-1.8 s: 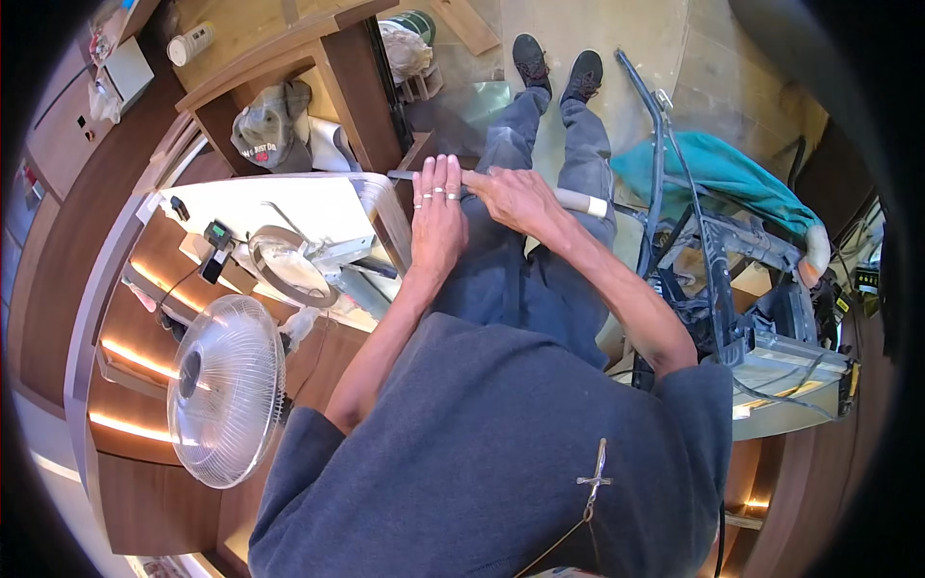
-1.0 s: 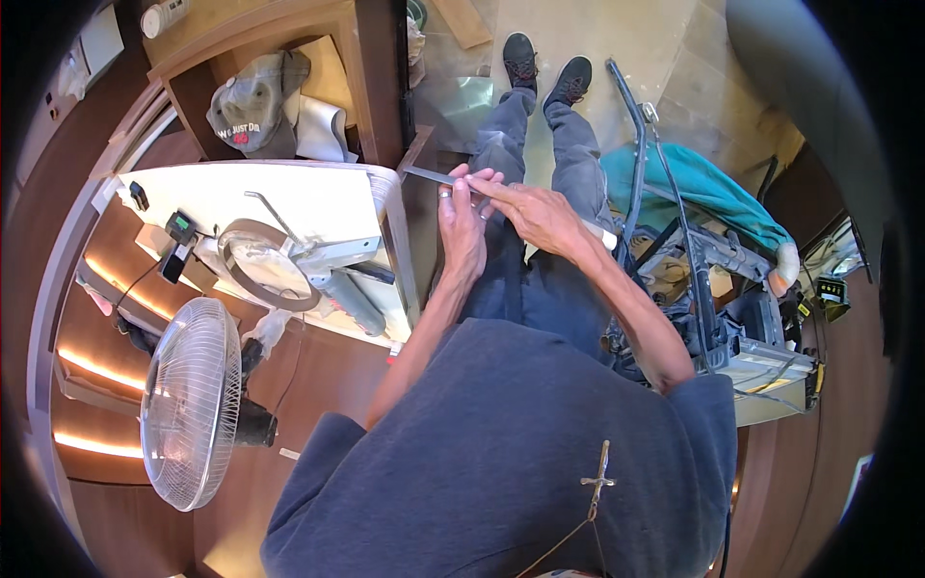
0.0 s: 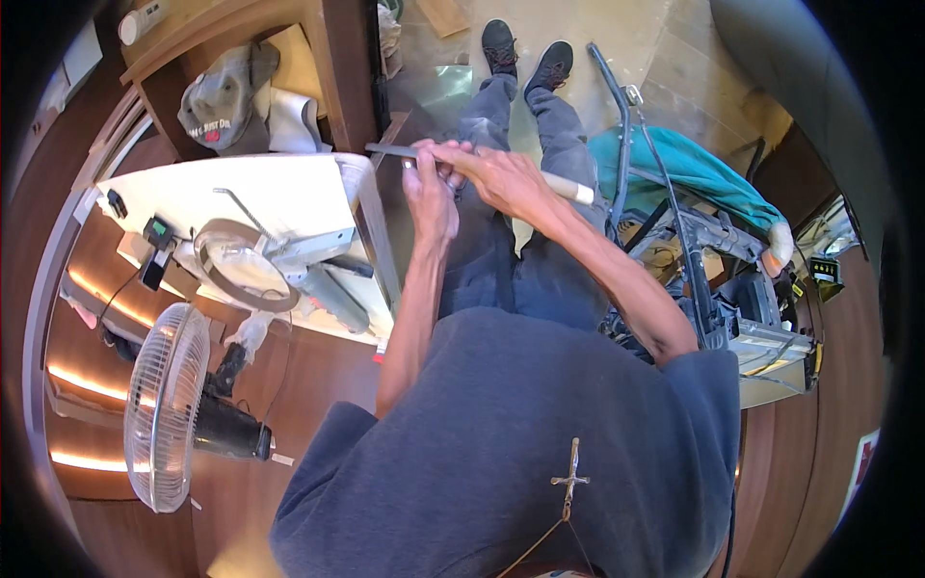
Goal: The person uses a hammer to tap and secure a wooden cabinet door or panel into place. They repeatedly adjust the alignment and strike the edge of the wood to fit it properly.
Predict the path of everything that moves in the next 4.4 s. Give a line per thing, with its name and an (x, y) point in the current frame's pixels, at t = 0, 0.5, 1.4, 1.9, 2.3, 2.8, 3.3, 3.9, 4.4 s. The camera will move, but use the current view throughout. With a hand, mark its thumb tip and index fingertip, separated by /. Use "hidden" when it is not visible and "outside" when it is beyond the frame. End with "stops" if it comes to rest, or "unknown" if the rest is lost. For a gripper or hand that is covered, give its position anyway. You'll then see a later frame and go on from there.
metal file with pale handle: (480, 168) (492, 174) (496, 169) (472, 166) (472, 159) (478, 158) (486, 159) (477, 148) (483, 149)
right hand: (480, 168)/(441, 151) (489, 173)/(452, 151) (481, 169)/(453, 149) (475, 167)/(453, 147) (476, 162)/(453, 143) (478, 161)/(453, 142) (473, 162)/(450, 145) (466, 152)/(443, 135) (471, 149)/(450, 131)

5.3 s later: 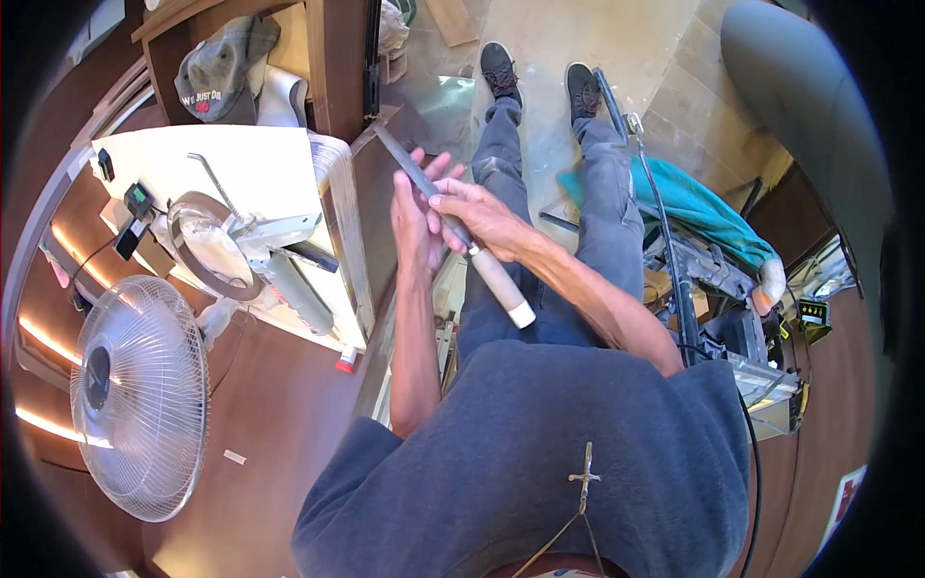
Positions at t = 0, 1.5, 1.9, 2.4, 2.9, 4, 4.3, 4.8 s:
metal file with pale handle: (454, 225) (423, 243) (428, 243) (435, 243) (426, 248) (421, 261) stops
left hand: (395, 173)/(425, 155) (436, 282)/(461, 289) (444, 281)/(467, 286) (454, 275)/(477, 276) (441, 288)/(466, 289) (439, 312)/(461, 308) (431, 308)/(453, 303) (434, 304)/(455, 298)
right hand: (433, 200)/(425, 203) (393, 148)/(387, 174) (392, 146)/(387, 174) (391, 147)/(386, 172) (385, 154)/(380, 179) (381, 161)/(376, 186) (375, 159)/(370, 183) (375, 153)/(369, 176)

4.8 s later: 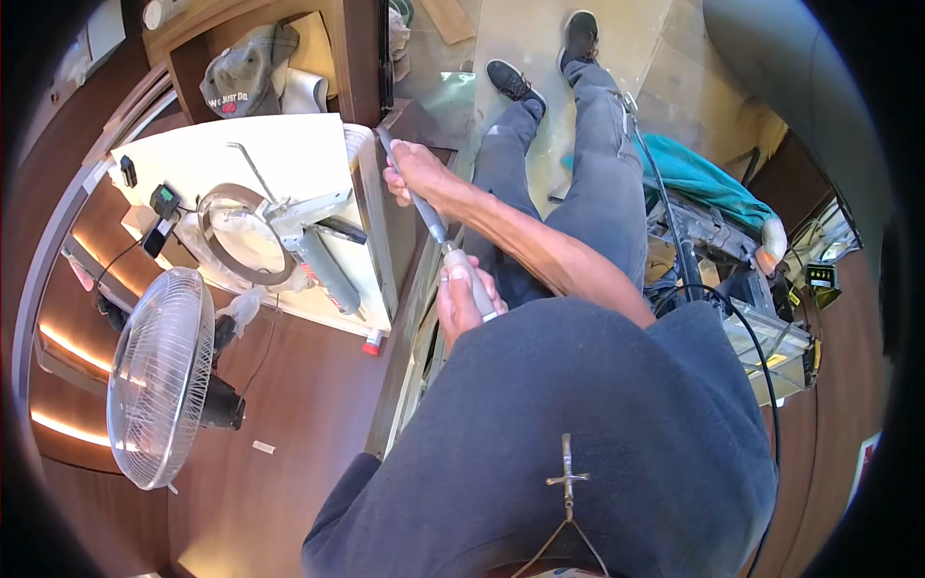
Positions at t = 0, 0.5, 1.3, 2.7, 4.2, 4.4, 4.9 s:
metal file with pale handle: (437, 228) (450, 226) (440, 220) (438, 224) (476, 241) (481, 237) (492, 234)
left hand: (454, 267)/(473, 263) (469, 262)/(487, 252) (459, 252)/(479, 242) (461, 257)/(475, 244) (483, 270)/(490, 271) (491, 267)/(495, 268) (501, 262)/(504, 265)
right hand: (392, 144)/(388, 164) (394, 146)/(392, 164) (384, 138)/(383, 156) (380, 145)/(377, 159) (413, 136)/(394, 119) (402, 134)/(398, 124) (396, 131)/(395, 126)

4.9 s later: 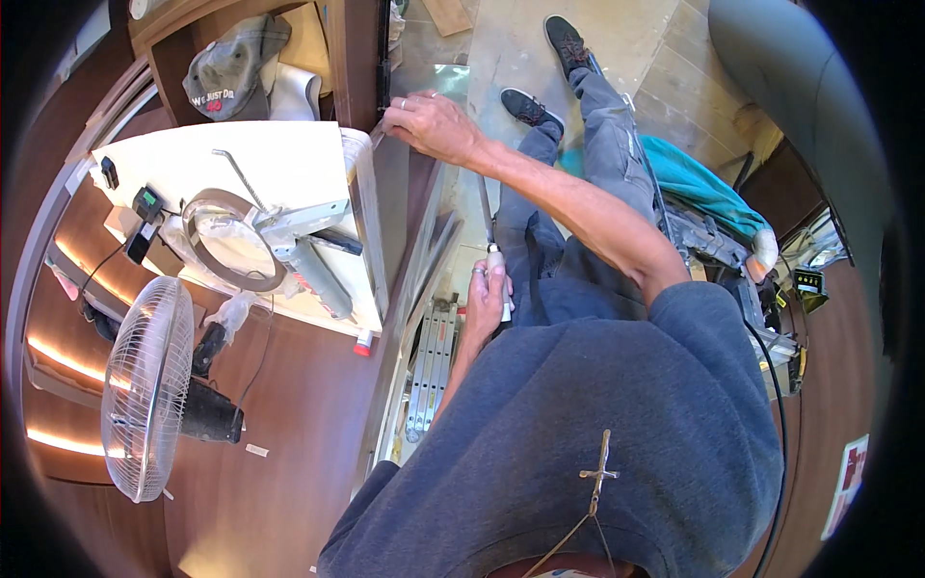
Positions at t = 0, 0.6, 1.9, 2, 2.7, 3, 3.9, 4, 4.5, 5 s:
metal file with pale handle: (490, 237) (499, 229) (477, 201) (477, 197) (482, 193) (483, 179) (483, 192) (481, 201) (487, 202) (478, 204)
left hand: (499, 266)/(502, 268) (508, 258)/(510, 259) (288, 67)/(275, 52) (291, 61)/(281, 46) (279, 91)/(282, 76) (293, 94)/(298, 80) (306, 87)/(308, 70) stops
right hand: (393, 131)/(392, 126) (385, 154)/(383, 145) (430, 183)/(408, 151) (424, 177)/(402, 146) (425, 169)/(409, 140) (429, 156)/(412, 127) (428, 170)/(407, 137) (427, 173)/(406, 140) (431, 182)/(409, 148) (419, 178)/(402, 146)

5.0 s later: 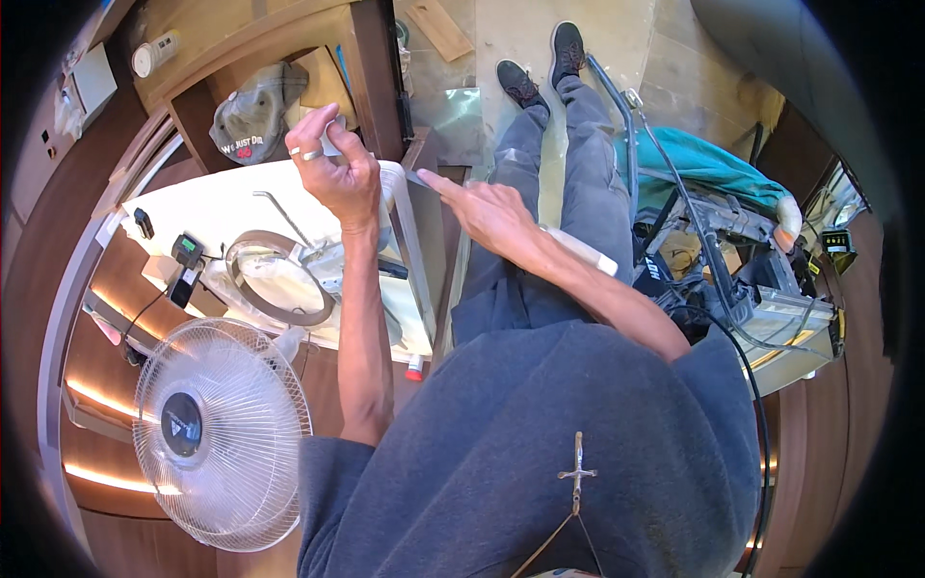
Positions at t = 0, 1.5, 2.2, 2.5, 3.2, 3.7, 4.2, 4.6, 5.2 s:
metal file with pale handle: (512, 218) (525, 190) (537, 162) (519, 122) (498, 160) (485, 150) (499, 157) (500, 146) (508, 157)
left hand: (334, 124)/(334, 107) (334, 119)/(333, 104) (335, 122)/(334, 107) (348, 126)/(356, 110) (441, 147)/(448, 133) stops
right hand: (453, 200)/(432, 172) (580, 191)/(561, 184) (583, 145)/(561, 145) (504, 124)/(511, 110) (464, 153)/(464, 148) (463, 148)/(456, 148) (460, 152)/(455, 151) (464, 148)/(457, 147) (466, 155)/(465, 153)

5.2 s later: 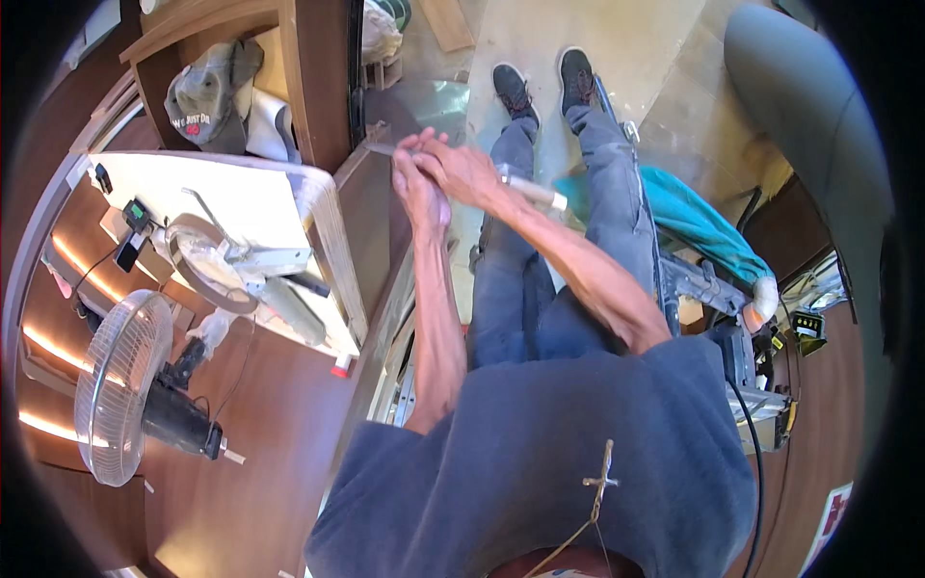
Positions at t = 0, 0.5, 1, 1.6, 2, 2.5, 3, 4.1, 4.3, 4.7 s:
metal file with pale handle: (467, 172) (460, 166) (461, 161) (466, 169) (463, 154) (468, 172) (475, 195) (435, 180) (411, 162) (405, 164)
left hand: (392, 147)/(413, 135) (391, 144)/(411, 136) (394, 137)/(416, 131) (404, 142)/(424, 138) (394, 130)/(415, 124) (399, 145)/(421, 129) (448, 188)/(453, 176) (448, 214)/(454, 213) (418, 214)/(421, 203) (231, 163)/(227, 141)
right hand: (419, 163)/(421, 159) (415, 149)/(414, 148) (421, 148)/(418, 147) (423, 146)/(425, 147) (422, 139)/(424, 140) (425, 144)/(432, 148) (411, 172)/(432, 172) (420, 159)/(418, 158) (408, 156)/(409, 153) (400, 158)/(401, 157)

